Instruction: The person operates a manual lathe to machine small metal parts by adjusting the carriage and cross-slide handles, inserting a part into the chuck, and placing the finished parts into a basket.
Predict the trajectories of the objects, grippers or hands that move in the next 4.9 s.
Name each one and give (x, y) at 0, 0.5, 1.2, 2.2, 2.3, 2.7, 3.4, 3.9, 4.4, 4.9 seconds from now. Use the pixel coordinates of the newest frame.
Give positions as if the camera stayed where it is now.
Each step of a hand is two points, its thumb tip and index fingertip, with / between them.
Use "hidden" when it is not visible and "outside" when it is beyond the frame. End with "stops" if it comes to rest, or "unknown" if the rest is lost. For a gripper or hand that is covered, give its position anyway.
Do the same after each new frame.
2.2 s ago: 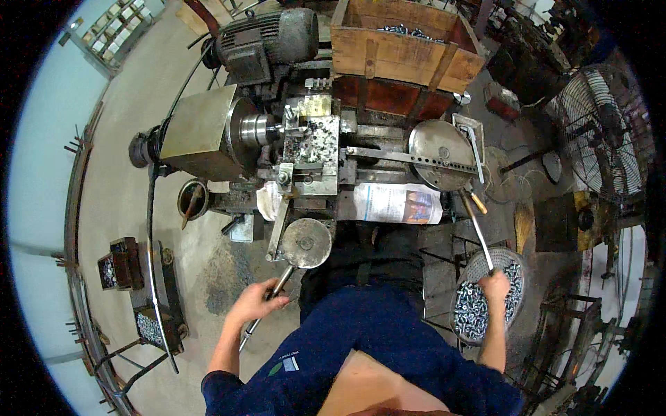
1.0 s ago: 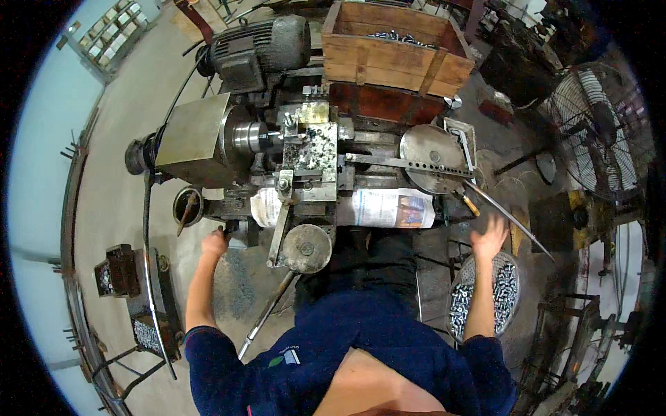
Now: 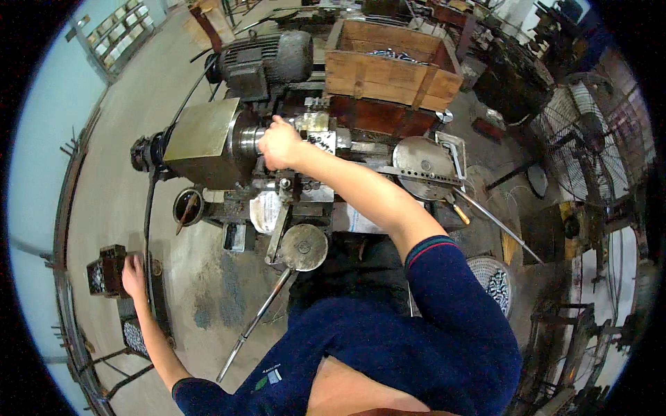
long curved chuck lever: (147, 255) (166, 247) (156, 212) (167, 233) (166, 242) (168, 289) (168, 289) (161, 244) (172, 261) (141, 250)
left hand: (143, 251)/(137, 252) (183, 273)/(171, 277) (166, 250)/(162, 249) (175, 256)/(174, 260) (177, 255)/(174, 259) (249, 218)/(243, 203) (305, 215)/(303, 228) (169, 238)/(168, 227) (181, 282)/(174, 278) (139, 270)/(135, 265)
right hand: (279, 158)/(277, 154) (290, 146)/(294, 139) (448, 260)/(457, 249) (482, 280)/(489, 277) (485, 278)/(491, 277) (433, 239)/(433, 216) (325, 237)/(308, 223) (291, 159)/(291, 148) (289, 157)/(286, 147) (292, 161)/(285, 148)

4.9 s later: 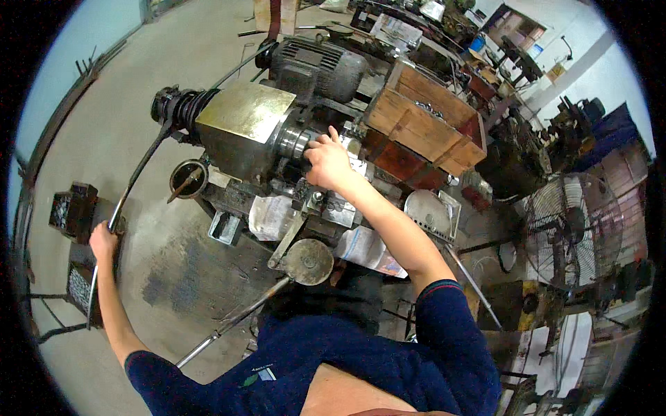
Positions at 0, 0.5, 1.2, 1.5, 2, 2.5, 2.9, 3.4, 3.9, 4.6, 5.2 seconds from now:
steel cross-slide lever with disc: (233, 320) (233, 320) (252, 304) (254, 299) (248, 303) (239, 314) stops
steel carriage lever with disc: (475, 286) (475, 286) (436, 296) (426, 300) (447, 289) (483, 280) stops
long curved chuck lever: (119, 208) (126, 220) (126, 220) (126, 220) (126, 220) (126, 220) (126, 220) (126, 220) (126, 220) (156, 209) (150, 194)
short black switch handle: hidden (205, 210) (227, 222) (227, 222) (227, 222) (227, 222) (213, 226) (217, 225) hidden hidden hidden
small metal part: hidden (309, 150) (309, 150) (309, 150) (309, 150) (309, 150) (309, 150) (309, 150) (352, 126) (416, 96) hidden
left hand: (109, 229)/(106, 222) (205, 234)/(205, 224) (268, 307)/(261, 299) (266, 300)/(263, 295) (265, 302)/(261, 296) (229, 255)/(225, 251) (221, 229)/(209, 233) (219, 234)/(209, 233) (120, 205)/(115, 206) (164, 226)/(162, 227) (149, 222)/(146, 226)
right hand: (316, 175)/(313, 160) (432, 254)/(435, 237) (430, 334)/(436, 334) (408, 339)/(416, 340) (446, 319)/(453, 322) (445, 290)/(464, 277) (405, 307)/(411, 297) (417, 261)/(422, 246) (305, 168)/(306, 160) (406, 129)/(410, 112) (452, 301)/(458, 294)

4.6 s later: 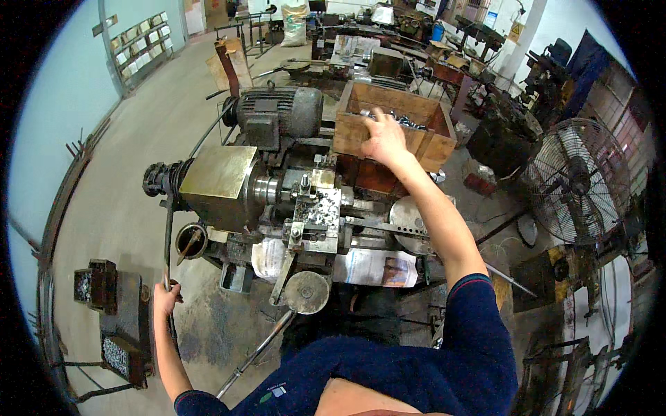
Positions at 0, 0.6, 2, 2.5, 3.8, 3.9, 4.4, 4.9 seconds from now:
long curved chuck lever: (168, 270) (160, 258) (169, 249) (172, 300) (166, 290) (166, 287) (135, 273) (145, 282)
small metal part: hidden hidden hidden (322, 257) hidden hidden hidden (288, 192)
left hand: (178, 285)/(177, 286) (165, 283)/(163, 287) (185, 280)/(178, 263) (326, 262)/(320, 267) (174, 312)/(165, 304) (170, 314)/(164, 307) (138, 289)/(133, 279) (216, 280)/(215, 274)
right hand: (366, 147)/(365, 129) (469, 297)/(474, 289) (447, 323)/(448, 319) (335, 294)/(325, 272) (290, 209)/(292, 201) (290, 211)/(292, 202) (293, 209)/(291, 200) (408, 249)/(406, 234)

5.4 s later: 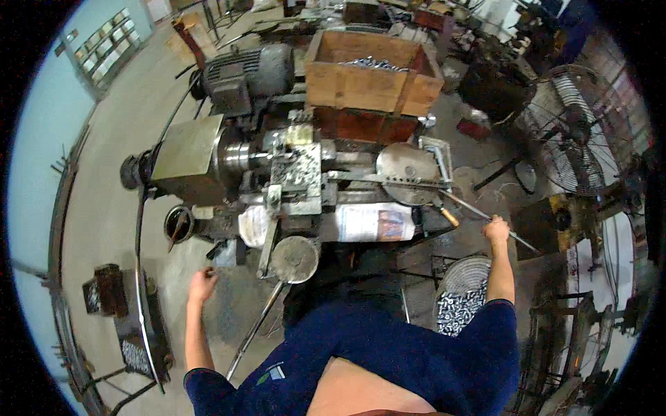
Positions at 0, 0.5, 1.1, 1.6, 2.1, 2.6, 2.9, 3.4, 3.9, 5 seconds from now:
steel cross-slide lever with disc: (255, 329) (262, 313) (256, 326) stops
steel carriage lever with disc: (489, 218) (439, 253) (455, 239) (489, 220) stops
long curved chuck lever: (138, 283) (138, 283) (138, 283) (138, 283) (138, 283) (138, 283) (157, 275) (154, 262) (149, 248) (155, 242)
small metal part: (261, 155) (261, 155) (261, 155) (261, 155) (261, 155) (292, 116) (314, 91) (356, 50) hidden hidden
left hand: (216, 280)/(211, 272) (277, 309)/(271, 306) (269, 311)/(267, 303) (220, 258)/(210, 259) (224, 259)/(215, 259) (132, 282)/(127, 283) (165, 286)/(162, 298) (168, 276)/(168, 277) (159, 273)/(161, 282) (165, 271)/(156, 258)
right hand: (485, 227)/(492, 220) (441, 286)/(447, 286) (467, 264)/(475, 263) (450, 241)/(461, 220) (413, 212)/(414, 194) (262, 177)/(259, 168) (261, 178)/(258, 171) (351, 92)/(347, 66) (479, 264)/(484, 261) (443, 264)/(445, 251)

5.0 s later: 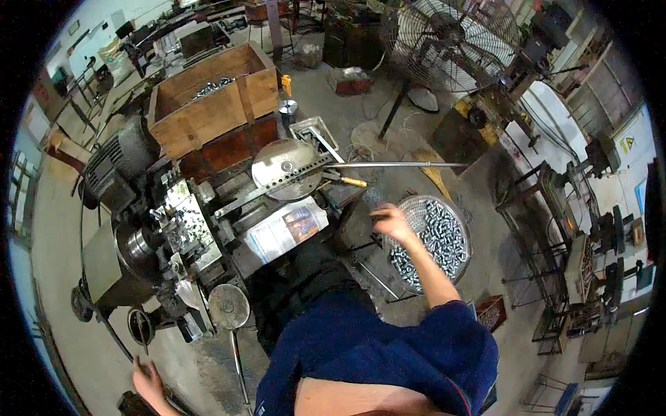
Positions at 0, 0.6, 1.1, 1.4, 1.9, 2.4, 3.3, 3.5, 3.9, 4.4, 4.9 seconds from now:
steel carriage lever with disc: (398, 164) (398, 164) (398, 164) (398, 164) (398, 164) (398, 164) (394, 165) (384, 197) (359, 226) (394, 184) (394, 162)
long curved chuck lever: (127, 352) (148, 394) (148, 394) (148, 394) (160, 394) (140, 404) (143, 393) stops
small metal part: hidden (204, 278) (170, 252) hidden hidden hidden (160, 231) stops
left hand: (150, 370)/(138, 364) (192, 280)/(203, 287) (147, 315)/(151, 311) (149, 393)/(146, 394) (179, 394)/(177, 401) (147, 405)/(144, 406) (197, 350)/(190, 345) (233, 360)/(225, 350) (250, 351)/(244, 352) (219, 349)/(218, 345) (190, 325)/(191, 337)
right hand: (372, 228)/(368, 215) (231, 306)/(212, 293) (185, 269)/(174, 263) (171, 242)/(167, 235) (164, 243)/(161, 236) (165, 246)/(158, 237) (399, 178)/(405, 170) (403, 215)/(407, 207) (381, 263)/(387, 256) (403, 191)/(411, 185) (373, 212)/(373, 194)

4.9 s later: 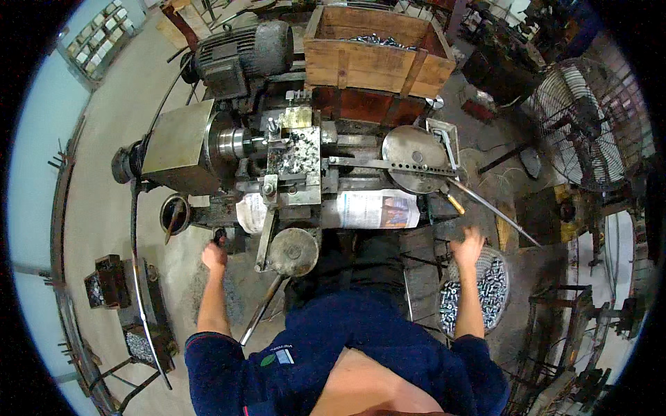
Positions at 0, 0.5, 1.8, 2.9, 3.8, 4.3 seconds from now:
long curved chuck lever: (134, 272) (134, 272) (150, 256) (143, 239) (149, 306) (149, 306)
small metal part: hidden hidden hidden hidden (306, 224) (275, 215)
left hand: (223, 238)/(216, 247) (223, 248)/(215, 247) (163, 268)/(164, 272) (155, 266)/(156, 268) (297, 217)/(312, 225) (270, 212)/(276, 226)
right hand: (455, 242)/(465, 227) (407, 186)/(405, 165) (364, 122)/(355, 96) (458, 279)/(465, 279) (328, 258)/(315, 236) (294, 248)/(286, 232)

